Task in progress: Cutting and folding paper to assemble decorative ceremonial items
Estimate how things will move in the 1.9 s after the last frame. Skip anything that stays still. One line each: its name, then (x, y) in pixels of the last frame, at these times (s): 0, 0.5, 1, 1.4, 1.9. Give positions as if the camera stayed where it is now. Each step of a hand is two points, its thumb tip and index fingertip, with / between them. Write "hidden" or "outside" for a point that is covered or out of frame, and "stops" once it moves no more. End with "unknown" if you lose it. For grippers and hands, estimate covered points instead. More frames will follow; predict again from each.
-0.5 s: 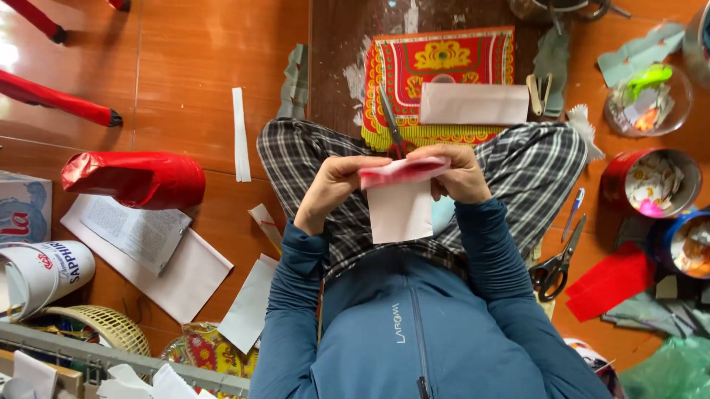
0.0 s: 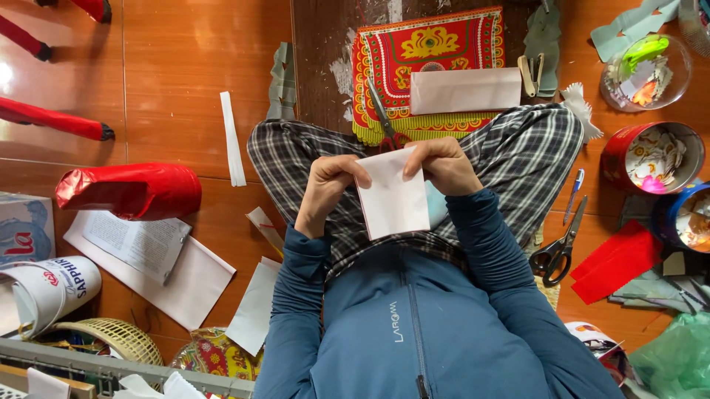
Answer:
white folded paper with red inner side: (393, 194) (381, 140) (388, 161) (391, 160) (390, 153)
left hand: (363, 176)/(368, 180) (350, 162)/(360, 171) (357, 161)/(354, 148) (358, 159)/(358, 149) (359, 140)/(363, 137)
right hand: (414, 167)/(407, 170) (417, 134)/(418, 124) (411, 144)/(418, 128) (413, 131)/(410, 144) (418, 119)/(420, 124)

